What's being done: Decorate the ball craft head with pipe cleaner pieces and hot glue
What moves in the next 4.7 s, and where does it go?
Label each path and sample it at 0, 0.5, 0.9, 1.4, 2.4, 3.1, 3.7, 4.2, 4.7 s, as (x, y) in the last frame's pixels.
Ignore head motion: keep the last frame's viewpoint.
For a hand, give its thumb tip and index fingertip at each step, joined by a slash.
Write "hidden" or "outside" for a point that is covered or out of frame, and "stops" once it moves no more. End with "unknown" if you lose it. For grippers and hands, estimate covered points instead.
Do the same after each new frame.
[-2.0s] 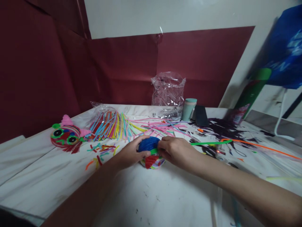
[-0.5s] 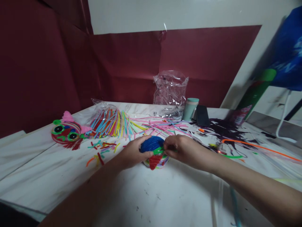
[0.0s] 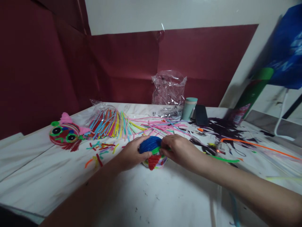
long green pipe cleaner: (159, 150) (158, 150) (158, 150) (195, 135) (163, 147) (158, 149) (155, 150) (156, 148) (159, 147)
left hand: (151, 154)/(151, 138) (151, 154)/(152, 138) (152, 154)/(151, 137) (152, 154)/(150, 137) (150, 153)/(145, 141) (149, 154)/(146, 140) (149, 153)/(146, 141) (149, 145)/(149, 140) (144, 155)/(150, 138)
right hand: (164, 150)/(164, 152) (165, 150)/(165, 154) (163, 150)/(164, 153) (169, 147)/(168, 152) (161, 142)/(161, 146) (165, 148)/(166, 149) (159, 150)/(162, 149) (160, 147)/(162, 145) (162, 147)/(164, 146)

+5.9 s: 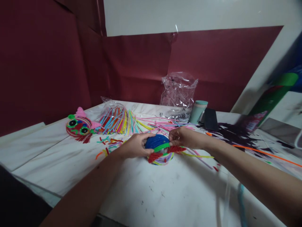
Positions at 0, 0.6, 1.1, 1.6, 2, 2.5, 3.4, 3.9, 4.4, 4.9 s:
left hand: (153, 152)/(156, 136) (154, 151)/(156, 135) (154, 150)/(157, 134) (156, 150)/(157, 135) (156, 149)/(157, 134) (157, 149)/(158, 134) (153, 141)/(156, 135) (153, 150)/(156, 135) stops
right hand: (170, 146)/(172, 144) (169, 145)/(172, 143) (169, 145)/(173, 143) (169, 145)/(173, 143) (170, 145)/(173, 144) (170, 145)/(174, 143) (169, 145)/(174, 143) (170, 146)/(174, 144) (164, 143)/(171, 146) (171, 147)/(170, 150)

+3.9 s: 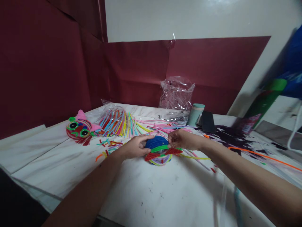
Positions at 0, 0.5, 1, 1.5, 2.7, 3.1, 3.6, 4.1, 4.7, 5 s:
blue and multicolored ball craft head: (158, 151) (153, 152) (154, 152) (154, 151) (155, 154) (155, 154) (154, 152) (153, 151) (151, 150) (152, 149)
long green pipe cleaner: (166, 147) (169, 149) (164, 149) (161, 150) (162, 158) (162, 158) (201, 140) (192, 139) (177, 140) (176, 140)
left hand: (152, 152)/(155, 137) (152, 152)/(153, 138) (152, 153)/(153, 139) (152, 153)/(153, 140) (156, 160)/(155, 140) (156, 158)/(154, 139) (157, 152)/(153, 138) (154, 149)/(153, 138) (156, 145)/(152, 137) (159, 141)/(154, 136)
right hand: (169, 147)/(172, 146) (163, 145)/(170, 148) (170, 149)/(169, 152) (166, 151)/(166, 151) (167, 159)/(171, 161) (166, 158)/(170, 162) (173, 144)/(172, 150) (204, 128)/(200, 135) (228, 148)/(225, 153) (251, 170)/(245, 172)

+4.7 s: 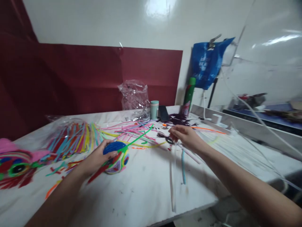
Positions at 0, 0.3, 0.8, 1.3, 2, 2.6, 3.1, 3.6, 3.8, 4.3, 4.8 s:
blue and multicolored ball craft head: (116, 157) (117, 155) (117, 154) (116, 152) (124, 153) stops
long green pipe cleaner: (138, 138) (137, 139) (137, 134) (132, 130) (143, 132) (143, 133) (145, 133) stops
white hot glue gun: (173, 144) (173, 144) (179, 138) (186, 124) (154, 155) stops
right hand: (170, 132)/(170, 137) (187, 142)/(186, 145) (184, 144)/(183, 139) (186, 134)/(180, 132) (154, 164)/(150, 166) stops

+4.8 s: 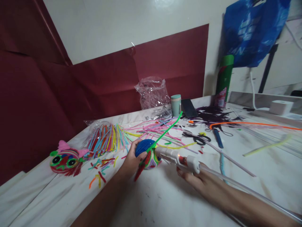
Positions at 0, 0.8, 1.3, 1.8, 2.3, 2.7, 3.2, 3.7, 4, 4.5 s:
blue and multicolored ball craft head: (148, 154) (148, 154) (148, 153) (143, 152) (139, 151) (141, 152) (145, 154) (146, 154) (145, 154) (142, 156)
long green pipe cleaner: (168, 130) (167, 129) (165, 128) (155, 125) (148, 124) (153, 126) (155, 150) (161, 147) (159, 148) (154, 150)
white hot glue gun: (180, 160) (180, 159) (185, 155) (189, 157) (191, 159) (176, 172) stops
left hand: (146, 151)/(143, 141) (146, 151)/(143, 141) (145, 150)/(142, 141) (141, 147)/(137, 141) (137, 145)/(133, 140) (140, 148)/(135, 140) (146, 157)/(139, 141) (147, 157)/(141, 142) (140, 149)/(140, 142) (142, 156)/(140, 142)

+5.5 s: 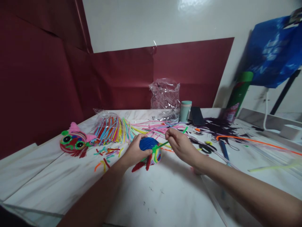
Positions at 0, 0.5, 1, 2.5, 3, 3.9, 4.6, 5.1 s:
long green pipe cleaner: (167, 142) (163, 148) (164, 149) (163, 151) (169, 147) (164, 147) (170, 138) (157, 132)
left hand: (150, 150)/(148, 138) (151, 151)/(149, 138) (149, 142)/(152, 137) (154, 157)/(154, 137) (153, 155)/(152, 136) (154, 154)/(151, 136) (152, 151)/(150, 135) (146, 139)/(148, 138)
right hand: (169, 138)/(168, 142) (160, 150)/(159, 149) (161, 151)/(161, 152) (163, 152)/(166, 151) (165, 141)/(166, 146) (163, 150)/(159, 149) (178, 141)/(176, 139) (159, 157)/(155, 145)

